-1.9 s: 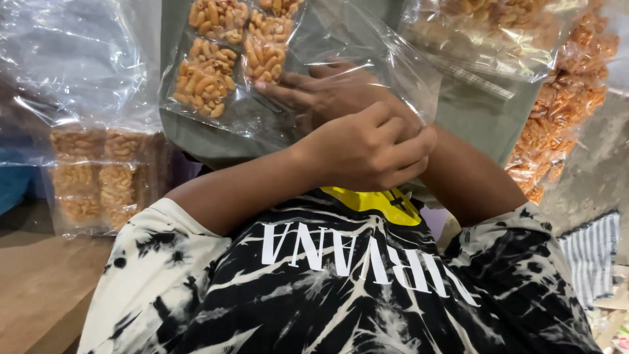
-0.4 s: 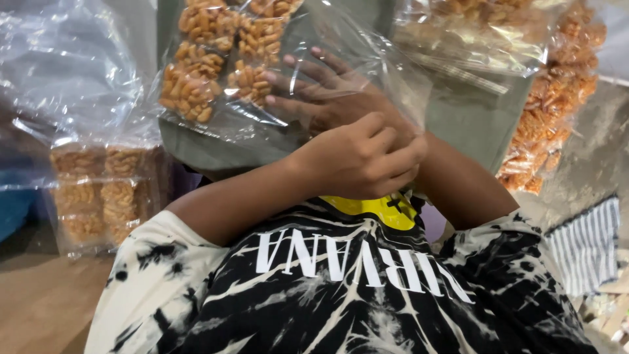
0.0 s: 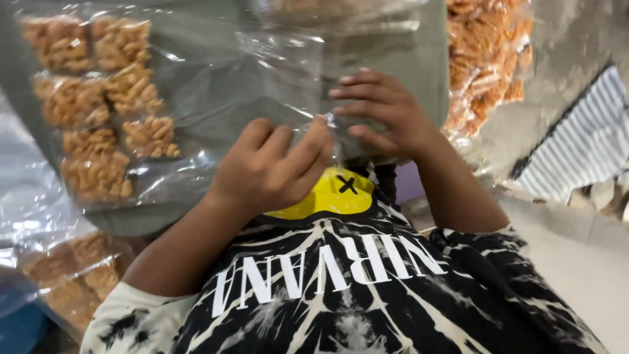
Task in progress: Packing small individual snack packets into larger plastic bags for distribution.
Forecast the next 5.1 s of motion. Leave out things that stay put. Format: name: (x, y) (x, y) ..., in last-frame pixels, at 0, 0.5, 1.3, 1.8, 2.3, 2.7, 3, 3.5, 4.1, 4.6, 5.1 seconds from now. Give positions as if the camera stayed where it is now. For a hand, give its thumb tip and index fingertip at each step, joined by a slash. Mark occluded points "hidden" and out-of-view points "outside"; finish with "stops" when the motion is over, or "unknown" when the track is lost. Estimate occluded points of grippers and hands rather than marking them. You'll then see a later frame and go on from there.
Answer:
large clear plastic bag of snack packets: (177, 110) (268, 90) (272, 92) (230, 94) (191, 104) (186, 109) (176, 117) (170, 123) (185, 133) (194, 130) (198, 131)
small orange snack packet: hidden hidden (498, 80) (421, 71) (315, 80) (277, 106) (240, 122) (184, 148) (189, 158) (181, 168) (173, 174)
left hand: (322, 139)/(318, 133) (333, 107)/(337, 104) (325, 129)/(327, 121) (318, 128)/(319, 130) (324, 135)/(320, 131) (325, 137)/(324, 133) (330, 140)/(329, 133) (333, 146)/(332, 133) (224, 203)/(158, 133) (204, 197)/(124, 142) (198, 212)/(134, 138)
right hand: (350, 128)/(339, 111) (470, 88)/(478, 84) (486, 82)/(495, 76) (462, 52)/(443, 42) (326, 89)/(314, 84) (272, 101)/(261, 105) (259, 138)/(228, 130) (207, 151)/(199, 156) (230, 143)/(189, 142) (267, 162)/(197, 166) (229, 170)/(184, 171)

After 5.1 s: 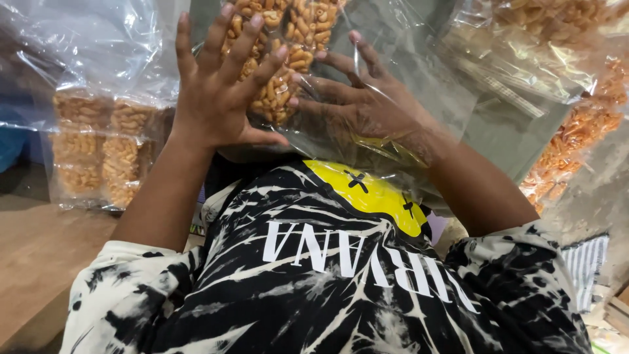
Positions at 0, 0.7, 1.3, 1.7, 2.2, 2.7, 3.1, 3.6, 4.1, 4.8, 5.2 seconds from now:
large clear plastic bag of snack packets: (334, 77) (375, 66) (408, 88) (418, 88) (428, 84) (447, 83) (386, 83) (373, 68) (361, 126) (346, 127) (342, 123)
small orange snack packet: (277, 98) (292, 95) (371, 114) (389, 124) (399, 119) (414, 121) (365, 110) (308, 97) (281, 90) (296, 88) (287, 67)
left hand: (290, 145)/(282, 45) (311, 101)/(279, 19) (412, 129)/(424, 80) (439, 145)/(454, 89) (448, 118)/(450, 99) (460, 128)/(467, 98) (379, 166)/(376, 124) (335, 128)/(365, 99) (283, 138)/(323, 124) (298, 145)/(312, 115) (281, 144)/(292, 109)
right hand: (320, 126)/(294, 101) (448, 136)/(453, 97) (529, 205)/(546, 203) (541, 167)/(567, 166) (536, 155)/(563, 158) (551, 163)/(576, 167) (599, 155)/outside (478, 139)/(497, 110) (422, 111)/(473, 51) (408, 155)/(406, 148) (402, 149)/(403, 136)

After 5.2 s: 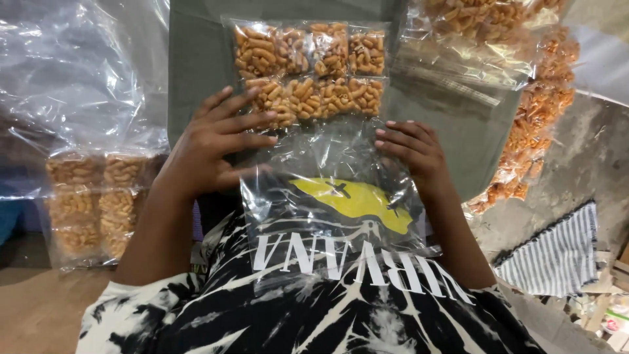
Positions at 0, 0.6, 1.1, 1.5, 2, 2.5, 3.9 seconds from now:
large clear plastic bag of snack packets: (322, 143) (308, 90) (308, 91) (313, 91) (312, 101) (315, 141) outside
small orange snack packet: (265, 103) (256, 111) (263, 112) (267, 116) (263, 127) (270, 163) hidden
left hand: (271, 170)/(276, 138) (243, 105)/(245, 147) (252, 94)/(208, 65) (290, 76)/(276, 27) (285, 76)/(269, 48) (277, 117)/(272, 100) outside
right hand: (380, 156)/(378, 144) (397, 122)/(396, 118) (384, 108)/(391, 99) (348, 106)/(362, 71) (351, 74)/(345, 24) (366, 115)/(357, 89) (555, 30)/(553, 16)

